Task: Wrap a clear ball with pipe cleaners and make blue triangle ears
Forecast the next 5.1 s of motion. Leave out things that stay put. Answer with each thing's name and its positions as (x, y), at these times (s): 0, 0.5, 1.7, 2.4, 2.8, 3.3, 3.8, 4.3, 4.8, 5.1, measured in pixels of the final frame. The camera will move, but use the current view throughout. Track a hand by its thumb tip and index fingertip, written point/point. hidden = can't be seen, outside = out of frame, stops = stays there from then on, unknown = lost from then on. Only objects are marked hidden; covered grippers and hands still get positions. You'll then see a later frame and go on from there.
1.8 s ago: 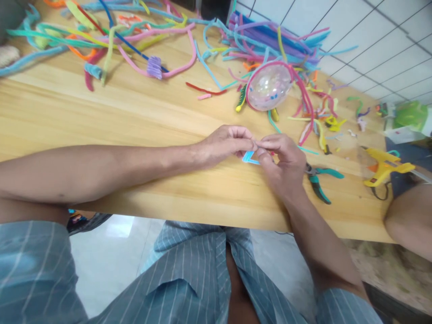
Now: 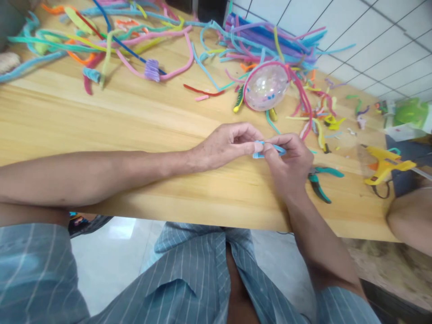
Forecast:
blue pipe cleaner triangle: (266, 149) (266, 148) (264, 150) (263, 150) (263, 144) (259, 154) (264, 151) (265, 157) (253, 166) (265, 150)
left hand: (271, 151)/(259, 147) (270, 149)/(256, 147) (251, 149)/(258, 144) (256, 150)/(260, 145) (266, 146)/(256, 144) (263, 145)/(253, 150) (262, 156)/(246, 159) (261, 159)/(245, 163) (256, 164)/(239, 173) (262, 160)/(248, 168)
right hand: (263, 144)/(265, 146) (260, 145)/(263, 144) (265, 138)/(271, 136) (266, 138)/(269, 136) (266, 136)/(268, 144) (258, 140)/(262, 147) (264, 137)/(268, 147) (265, 137)/(267, 149) (253, 158)/(255, 165) (269, 140)/(270, 154)

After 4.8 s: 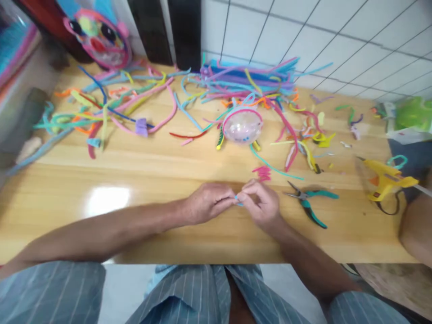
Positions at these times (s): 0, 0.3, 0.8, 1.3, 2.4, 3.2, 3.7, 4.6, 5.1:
blue pipe cleaner triangle: (239, 200) (248, 185) (260, 229) (255, 277) (259, 208) (247, 186) (245, 189) (251, 187) (251, 191)
left hand: (241, 199)/(227, 206) (246, 196)/(236, 199) (262, 241)/(240, 230) (258, 285)/(233, 269) (257, 208)/(242, 209) (246, 199)/(239, 193) (247, 201)/(239, 201) (246, 200)/(247, 196) (245, 200)/(247, 195)
right hand: (238, 192)/(241, 199) (249, 178)/(254, 186) (264, 231)/(262, 216) (257, 281)/(258, 262) (262, 201)/(258, 200) (247, 195)/(250, 204) (246, 197)/(251, 208) (247, 195)/(250, 204) (241, 196)/(241, 197)

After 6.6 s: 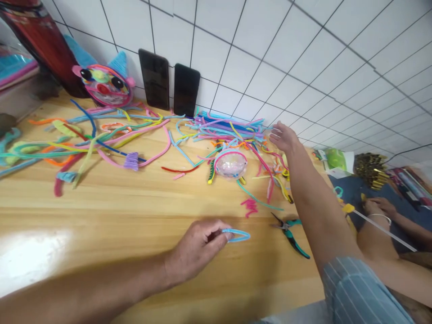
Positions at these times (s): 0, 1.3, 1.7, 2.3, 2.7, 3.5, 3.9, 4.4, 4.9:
blue pipe cleaner triangle: (236, 236) (237, 239) (237, 238) (237, 238) (229, 214) (240, 233) (240, 232) (239, 235) (239, 237)
short light blue pipe cleaner: (182, 153) (182, 153) (182, 153) (182, 153) (182, 153) (179, 152) (177, 148) (157, 151) (157, 151)
left hand: (231, 234)/(233, 238) (231, 238)/(233, 243) (231, 239)/(229, 247) (231, 237)/(230, 243) (229, 217)/(233, 216) (237, 235)/(238, 236) (236, 234)/(238, 236) (236, 236)/(236, 239) (236, 238)/(235, 242)
right hand: (275, 118)/(274, 127) (244, 136)/(248, 134) (264, 128)/(261, 134) (229, 128)/(224, 128) (215, 132)/(214, 131) (180, 153)/(184, 154) (176, 149)/(176, 150) (223, 129)/(220, 130) unknown

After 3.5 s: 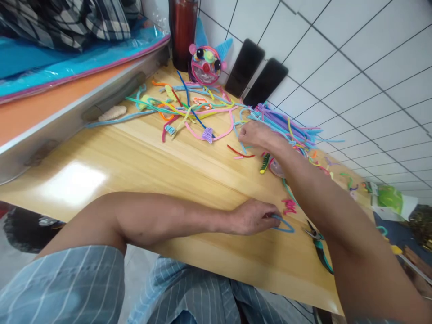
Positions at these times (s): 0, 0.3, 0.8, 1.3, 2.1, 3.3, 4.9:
blue pipe cleaner triangle: (282, 224) (282, 223) (281, 225) (280, 227) (280, 229) (283, 206) hidden
long light blue pipe cleaner: hidden hidden hidden hidden hidden (281, 124) (278, 59)
short light blue pipe cleaner: (240, 138) (246, 134) (226, 131) stops
left hand: (280, 224)/(278, 226) (279, 223)/(278, 226) (279, 225)/(277, 228) (278, 226)/(274, 230) (279, 228)/(277, 231) (292, 209)/(276, 204) unknown
right hand: (239, 139)/(242, 141) (244, 134)/(246, 135) (286, 129)/(281, 129) unknown

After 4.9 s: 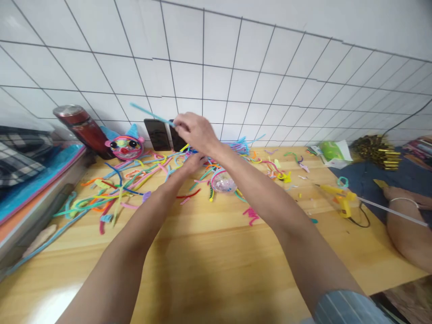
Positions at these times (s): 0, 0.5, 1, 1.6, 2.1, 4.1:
blue pipe cleaner triangle: hidden (175, 158) (229, 225) (239, 239) (234, 234) (223, 217)
long light blue pipe cleaner: (169, 123) (261, 138) (262, 171) (247, 190) stops
right hand: (178, 126)/(174, 129) (250, 168)/(247, 162) (260, 194)/(260, 189) (241, 231)/(241, 234) (273, 209)/(269, 207) unknown

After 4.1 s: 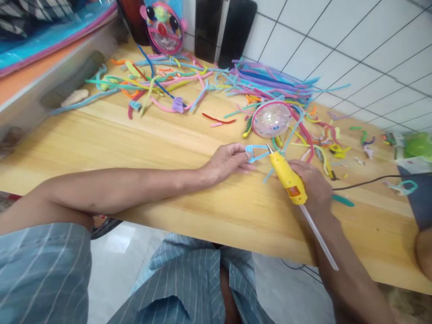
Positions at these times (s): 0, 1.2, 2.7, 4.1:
left hand: (252, 155)/(250, 156) (254, 160)/(253, 164) stops

